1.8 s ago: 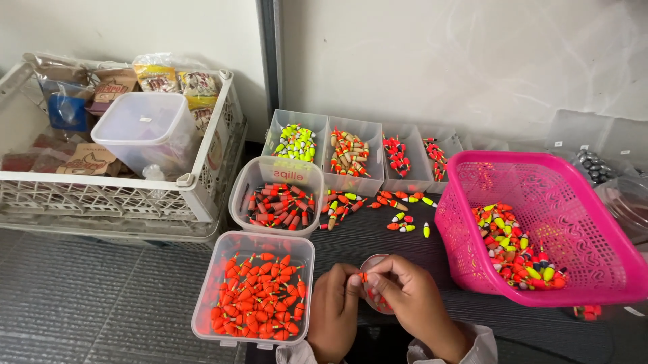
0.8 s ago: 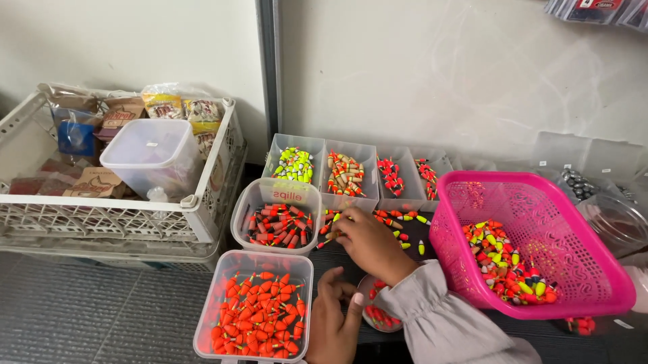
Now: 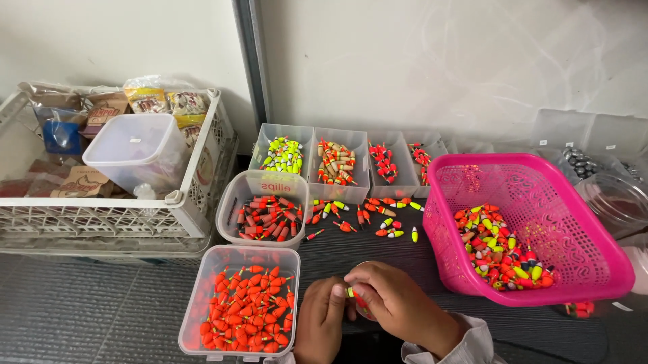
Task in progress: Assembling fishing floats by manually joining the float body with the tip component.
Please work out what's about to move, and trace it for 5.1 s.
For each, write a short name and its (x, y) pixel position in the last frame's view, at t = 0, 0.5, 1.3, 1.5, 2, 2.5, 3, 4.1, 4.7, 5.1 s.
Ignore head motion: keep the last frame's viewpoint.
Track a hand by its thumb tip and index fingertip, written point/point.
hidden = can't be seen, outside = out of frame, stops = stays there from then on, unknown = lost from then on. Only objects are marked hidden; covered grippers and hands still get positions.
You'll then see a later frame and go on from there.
orange fishing float: (345, 226) (345, 226) (345, 226) (340, 225) (338, 282) (348, 286) (345, 285) hidden hidden hidden
red and black fishing float: hidden hidden hidden hidden (344, 227) (344, 227) (344, 227) (346, 225) (361, 286) (369, 284)
left hand: (340, 284)/(350, 311) (340, 282)/(349, 304) (353, 290)/(332, 261) (354, 291)/(334, 260) (334, 281)/(345, 292) (346, 285)/(347, 299) (340, 285)/(347, 293) (367, 306)/(356, 292) (351, 289)/(353, 290) (357, 290)/(360, 285)
right hand: (358, 286)/(350, 279) (357, 283)/(352, 276) (348, 196)/(344, 193) (338, 228)/(340, 223) (347, 282)/(347, 283) (355, 282)/(347, 277) (354, 281)/(346, 278) (348, 228)/(357, 232) (370, 286)/(372, 281) (385, 288)/(382, 289)

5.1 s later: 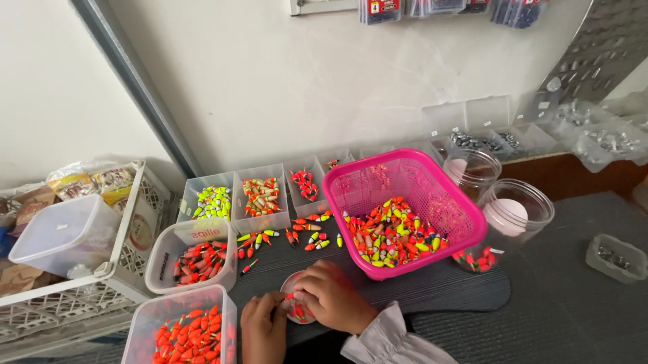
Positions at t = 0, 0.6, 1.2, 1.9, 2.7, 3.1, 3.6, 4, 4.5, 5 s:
red and black fishing float: (292, 295) (287, 301) (288, 297) (304, 335) hidden hidden hidden hidden hidden hidden
orange fishing float: (310, 247) (310, 247) (310, 247) (310, 247) (310, 247) (310, 247) (306, 270) (304, 267) (292, 279) (277, 293)
left hand: (286, 305)/(288, 299) (289, 299)/(286, 310) (292, 299)/(288, 301) (269, 305)/(276, 299) (277, 300)/(278, 296) (276, 300)/(275, 298) (273, 298)/(269, 289) (296, 305)/(279, 287) (289, 303)/(275, 287) (258, 297)/(267, 287)
right hand: (295, 294)/(295, 296) (296, 305)/(295, 301) (294, 307)/(294, 303) (309, 328)/(315, 328) (295, 291)/(283, 277) (307, 248)/(305, 247) (304, 263)/(302, 259) (294, 257)/(303, 259) (282, 266)/(296, 261) (278, 285)/(278, 281)

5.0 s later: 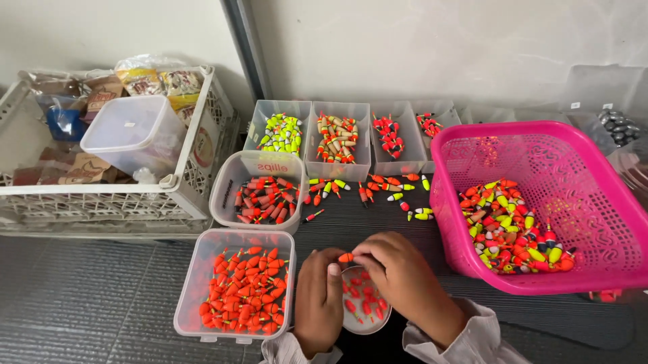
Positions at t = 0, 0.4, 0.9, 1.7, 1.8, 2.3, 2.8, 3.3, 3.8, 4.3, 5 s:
orange fishing float: (346, 258) (373, 236) (354, 269) (328, 255) (277, 261) hidden hidden hidden hidden hidden hidden
slim red and black float: (312, 216) (312, 216) (312, 216) (312, 216) (312, 216) (316, 220) (343, 265) (347, 264) (348, 262) (351, 263) (466, 157)
left hand: (335, 266)/(341, 252) (340, 253)/(344, 240) (343, 272)/(348, 274) (337, 270)/(328, 245) (332, 272)/(328, 252) (331, 264)/(328, 256) (340, 266)/(342, 277) (337, 266)/(344, 272) (336, 265)/(345, 268) (343, 268)/(347, 264) (355, 273)/(349, 258)
right hand: (356, 255)/(356, 251) (380, 243)/(380, 237) (358, 271)/(358, 272) (329, 266)/(325, 258) (308, 261)/(297, 235) (320, 223)/(323, 219) (347, 266)/(337, 261) (355, 261)/(349, 262) (353, 261)/(347, 258) (359, 265)/(354, 256) (486, 158)/(470, 150)

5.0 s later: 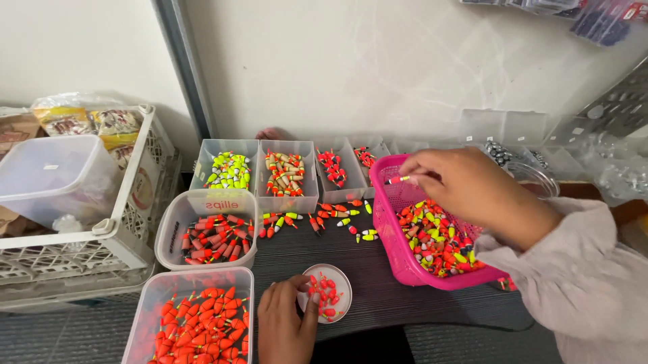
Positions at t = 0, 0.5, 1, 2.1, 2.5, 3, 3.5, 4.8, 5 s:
red fishing float with dark end: (314, 224) (314, 224) (314, 224) (304, 215) (301, 211) (315, 226) (328, 296) (282, 242) hidden
clear square tub of orange floats: (192, 326) (192, 326) (192, 326) (192, 326) (186, 334) (202, 341) stops
left hand: (315, 296)/(308, 282) (311, 296)/(306, 282) (297, 298)/(302, 287) outside (53, 336)/(129, 284) outside/(74, 316) outside (305, 292)/(279, 265) (309, 291)/(304, 277)
right hand: (413, 179)/(401, 174) (385, 130)/(385, 122) (326, 269)/(321, 255) (301, 230)/(305, 225) (298, 215)/(302, 211) (311, 231)/(311, 225) (338, 293)/(335, 292) (294, 240)/(294, 246) (267, 215)/(260, 198)

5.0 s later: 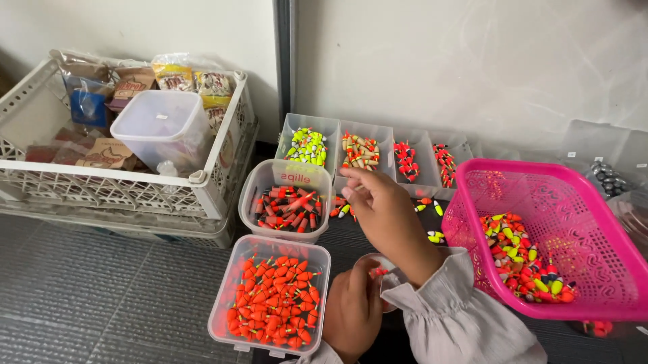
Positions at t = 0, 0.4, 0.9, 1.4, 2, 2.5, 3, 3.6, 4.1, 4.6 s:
small red fishing float: (356, 211) (357, 211) (390, 284) (386, 282) hidden hidden hidden hidden hidden hidden
small red fishing float: (335, 212) (335, 212) (335, 212) (335, 212) (335, 212) (338, 208) (376, 222) (383, 273) (384, 270) hidden
orange fishing float: (393, 213) (393, 213) (393, 213) (393, 213) (393, 213) (393, 213) (393, 213) (393, 213) (393, 213) (392, 232)
left hand: (377, 277)/(373, 262) (377, 275)/(374, 268) (384, 280)/(383, 288) (387, 282)/(384, 283) (375, 272)/(372, 273) (373, 273)/(373, 264) (378, 268)/(374, 260) (385, 274)/(383, 276) (380, 276)/(381, 268) (381, 274)/(382, 265)
right hand: (349, 194)/(345, 176) (359, 215)/(365, 216) (397, 288)/(395, 286) (395, 285)/(393, 286) (363, 224)/(351, 214) (338, 212)/(342, 206) (377, 230)/(369, 216) (388, 269)/(388, 274) (390, 271)/(390, 275) (390, 217)/(381, 207)

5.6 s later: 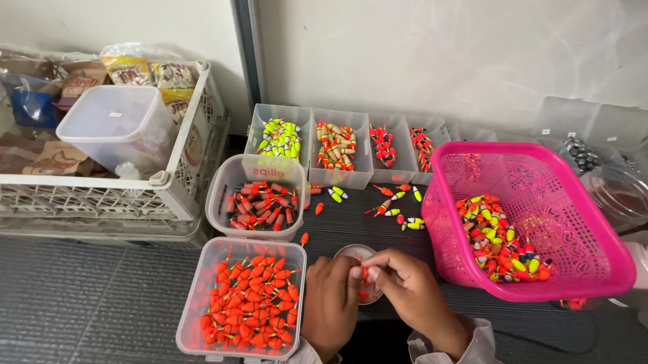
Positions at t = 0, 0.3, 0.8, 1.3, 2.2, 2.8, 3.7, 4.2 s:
orange fishing float: (305, 239) (305, 239) (305, 239) (305, 239) (368, 270) (376, 267) (368, 258) hidden
right hand: (369, 269)/(362, 266) (374, 263)/(367, 263) (376, 263)/(367, 261) (326, 207)/(321, 202) (370, 269)/(371, 270) (377, 268)/(370, 269) (377, 256)/(376, 261) (382, 193)/(390, 187)

